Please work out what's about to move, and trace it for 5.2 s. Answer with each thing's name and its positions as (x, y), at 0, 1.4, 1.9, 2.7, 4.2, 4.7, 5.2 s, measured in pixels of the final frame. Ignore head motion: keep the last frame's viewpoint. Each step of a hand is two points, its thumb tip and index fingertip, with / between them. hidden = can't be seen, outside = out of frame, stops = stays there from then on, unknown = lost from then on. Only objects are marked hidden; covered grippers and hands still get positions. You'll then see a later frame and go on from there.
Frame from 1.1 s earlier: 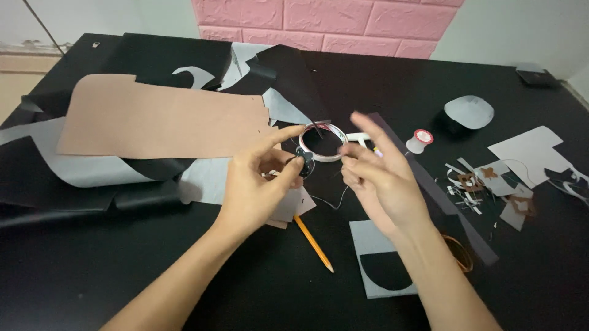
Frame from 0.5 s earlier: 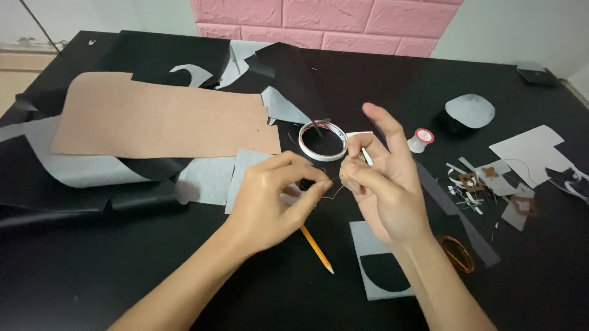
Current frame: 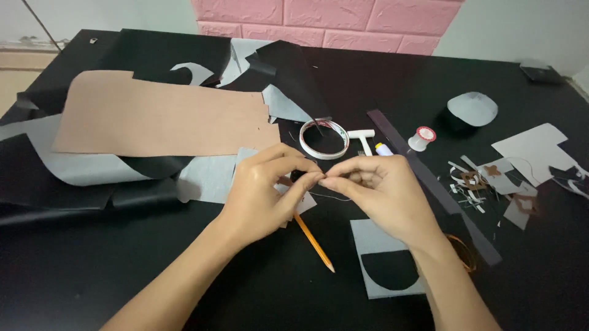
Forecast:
small black stitched leather piece: (297, 176) (308, 159) (308, 162) (309, 164) (307, 162) (314, 168) (311, 160)
sewing needle with white thread: (324, 179) (329, 169) (329, 171) (328, 167) (323, 166) stops
left hand: (319, 176)/(323, 172) (312, 161)/(317, 166) (315, 165)/(315, 162) (314, 165)/(314, 162) (311, 162)/(312, 157) (307, 167)/(314, 161) (311, 161)/(307, 148)
right hand: (325, 183)/(320, 177) (337, 173)/(337, 180) (337, 174)/(333, 178) (334, 171)/(333, 176) (333, 170)/(330, 182) (333, 166)/(329, 174) (333, 168)/(331, 176)

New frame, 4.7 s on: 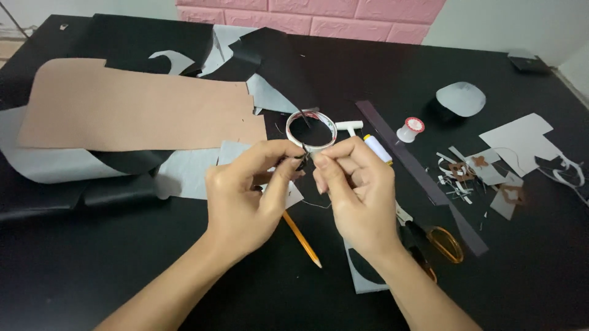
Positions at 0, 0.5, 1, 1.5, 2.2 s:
left hand: (292, 160)/(299, 154) (296, 154)/(291, 140) (292, 157)/(295, 146) (287, 158)/(302, 157) (290, 146)/(306, 134)
right hand: (319, 159)/(315, 167) (319, 160)/(318, 169) (317, 164)/(318, 176) (319, 161)/(313, 162) (310, 164)/(304, 156)

